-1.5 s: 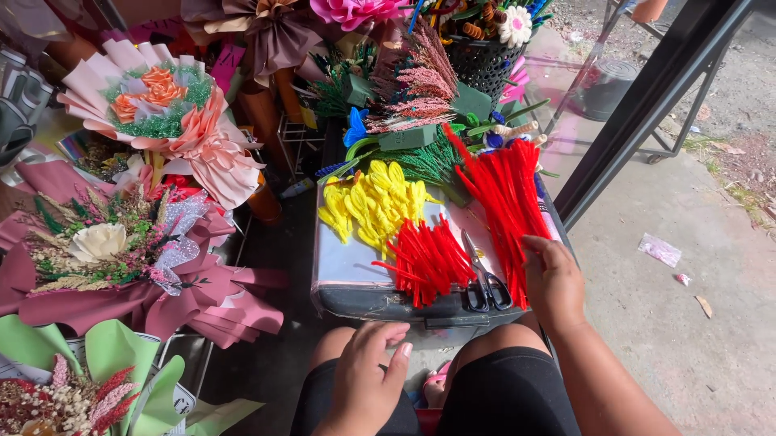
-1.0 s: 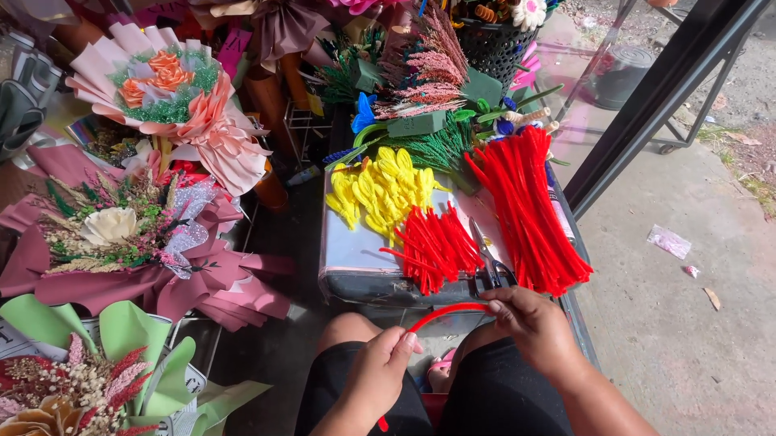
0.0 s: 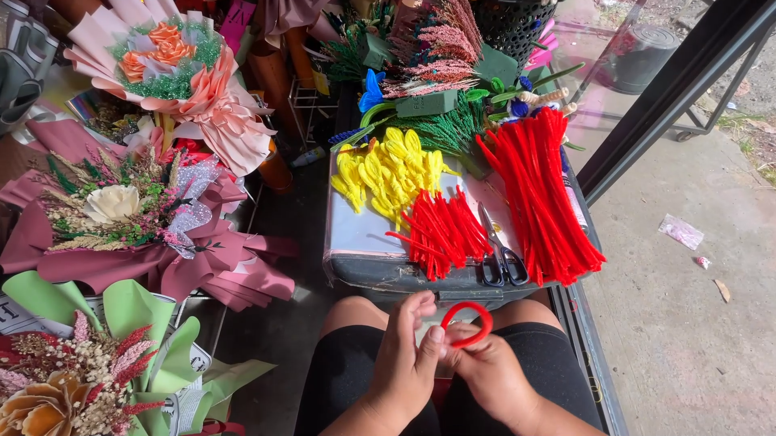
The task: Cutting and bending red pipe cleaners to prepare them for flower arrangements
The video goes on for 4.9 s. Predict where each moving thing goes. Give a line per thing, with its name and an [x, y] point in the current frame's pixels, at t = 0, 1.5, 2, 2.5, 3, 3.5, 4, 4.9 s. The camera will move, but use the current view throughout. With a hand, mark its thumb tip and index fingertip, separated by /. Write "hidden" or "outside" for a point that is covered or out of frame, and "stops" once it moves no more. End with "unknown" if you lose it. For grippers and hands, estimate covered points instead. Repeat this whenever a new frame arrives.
red pipe cleaner: [467, 317] [407, 256] [419, 261] [413, 263] [434, 280] [510, 315] [507, 324] [495, 348]
left hand: [436, 329]/[429, 296] [442, 312]/[443, 315] [446, 320]/[447, 314] [445, 319]/[446, 321] [451, 328]/[455, 324] [483, 386]/[488, 383] [481, 395]/[476, 400] [458, 403]/[451, 409]
right hand: [436, 349]/[428, 353] [444, 337]/[448, 337] [445, 336]/[445, 345] [445, 340]/[444, 343] [445, 338]/[446, 344] [496, 379]/[467, 363] [497, 353]/[494, 356] [536, 322]/[528, 316]

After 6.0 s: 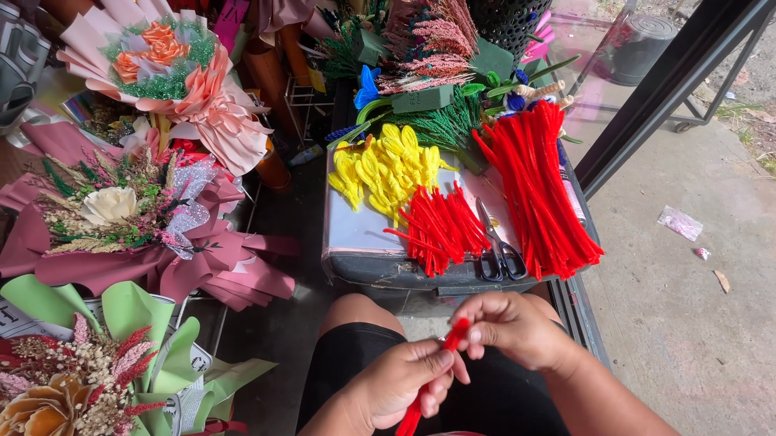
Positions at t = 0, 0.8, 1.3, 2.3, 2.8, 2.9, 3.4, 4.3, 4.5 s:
black-handled scissors: [496, 248] [514, 249] [465, 324] [450, 340] [495, 262] [501, 250] [492, 236] [497, 247] [497, 247]
red pipe cleaner: [436, 367] [410, 332] [386, 310] [414, 300] [385, 316] [385, 318] [402, 287] hidden hidden
red pipe cleaner: hidden hidden hidden hidden hidden hidden hidden [552, 182] [554, 161]
left hand: [454, 351]/[462, 378] [418, 307]/[442, 318] [390, 284]/[412, 289] [416, 306]/[428, 317] [391, 298]/[407, 299] [392, 301]/[408, 300] [407, 259]/[416, 265] [391, 273]/[379, 259] [394, 272]/[392, 252]
right hand: [467, 336]/[456, 324] [518, 254]/[517, 234] [500, 362]/[440, 313] [468, 346]/[431, 349] [486, 272]/[504, 248] [501, 259]/[510, 236] [490, 264]/[503, 252] [562, 227]/[564, 221] [579, 223]/[582, 204]

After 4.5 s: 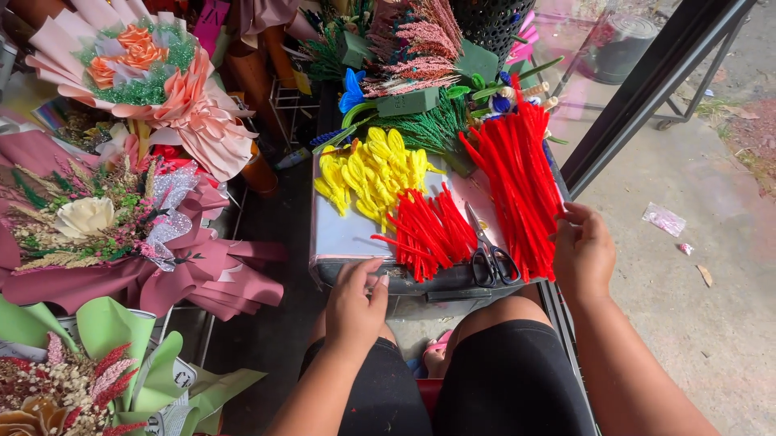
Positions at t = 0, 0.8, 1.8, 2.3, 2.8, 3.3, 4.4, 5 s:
red pipe cleaner: [541, 163] [427, 288] [400, 268] [399, 270] [412, 267] [429, 261] [420, 263] [457, 270]
left hand: [383, 279]/[380, 259] [428, 313]/[436, 333] [417, 291]/[435, 297] [414, 292]/[427, 306] [433, 314]/[436, 310] [439, 313]/[429, 318] [449, 329]/[453, 323] [457, 346]/[441, 282]
right hand: [567, 225]/[569, 206] [449, 320]/[446, 325] [480, 318]/[477, 265] [421, 363]/[420, 338] [444, 344]/[446, 329] [438, 355]/[438, 339] [444, 349]/[455, 337] [473, 342]/[454, 303]

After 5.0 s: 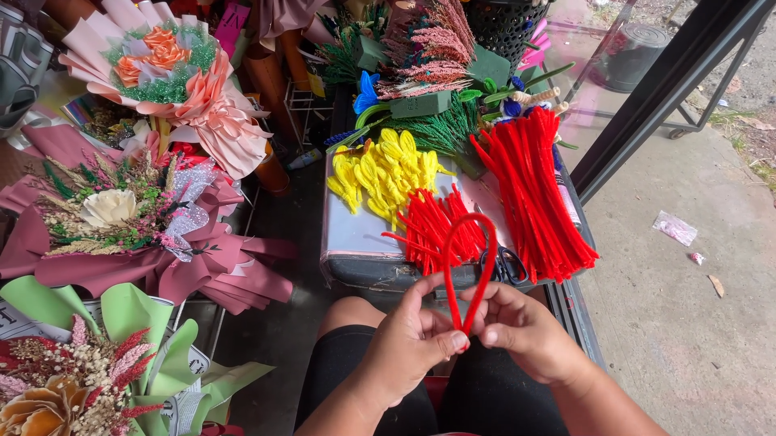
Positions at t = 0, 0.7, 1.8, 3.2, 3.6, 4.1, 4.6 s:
black-handled scissors: [498, 257] [498, 257] [498, 257] [452, 317] [445, 320] [462, 313] [492, 272]
red pipe cleaner: [468, 266] [511, 319] [470, 368] [392, 269] [406, 272] [422, 287] [392, 305]
left hand: [467, 339]/[452, 278] [483, 391]/[475, 300] [466, 392]/[493, 397] [392, 281]/[412, 289] [402, 291]/[417, 296] [416, 304]/[419, 309] [396, 300]/[411, 307]
right hand: [483, 336]/[464, 299] [513, 335]/[507, 340] [493, 339]/[487, 340] [470, 339]/[432, 318] [473, 325]/[425, 325] [479, 308]/[437, 320] [483, 286]/[490, 275]

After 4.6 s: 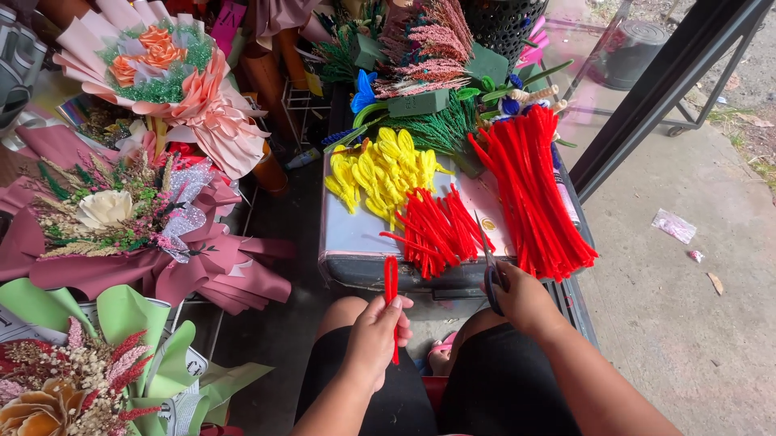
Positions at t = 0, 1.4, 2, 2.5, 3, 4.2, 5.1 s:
black-handled scissors: [491, 271] [503, 258] stops
red pipe cleaner: hidden [526, 196] [518, 177] [421, 293] [430, 256] [424, 265] [407, 272]
left hand: [396, 300]/[411, 307] [415, 315]/[419, 305] [420, 312]/[424, 300] [416, 305]/[414, 264] [427, 297]/[443, 290] [444, 308]/[438, 284] [447, 311]/[445, 304]
right hand: [482, 285]/[489, 274] [520, 233]/[518, 227] [548, 225]/[550, 210] [489, 297]/[474, 285] [474, 300]/[471, 302] [456, 318]/[454, 321] [453, 327]/[447, 327]

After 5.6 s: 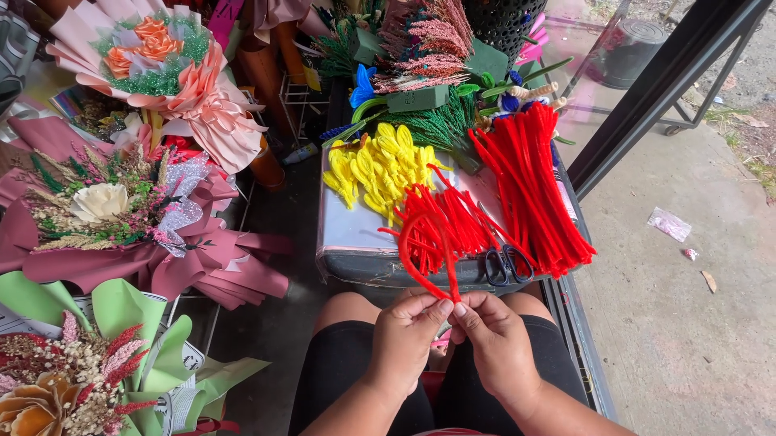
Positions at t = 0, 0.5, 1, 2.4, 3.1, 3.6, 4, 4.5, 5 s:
black-handled scissors: [503, 257] [503, 257] [503, 257] [503, 257] [496, 254] [521, 275] [514, 283] [471, 305] [495, 280]
red pipe cleaner: [427, 252] [444, 245] [520, 297] [502, 334] [440, 271] [433, 268] [430, 263] [420, 263] [445, 278]
left hand: [449, 303]/[452, 299] [446, 307]/[451, 303] [481, 366]/[483, 368] [469, 385]/[459, 396] [435, 329]/[434, 338] [430, 323]/[432, 329] [428, 317]/[426, 328] [413, 313]/[410, 320] [418, 321]/[415, 320]
right hand: [456, 307]/[451, 311] [453, 323]/[454, 314] [496, 350]/[484, 347] [541, 294]/[528, 301] [503, 269]/[503, 243] [525, 278]/[514, 258] [532, 337]/[511, 270] [510, 342]/[446, 314] [546, 304]/[463, 293]

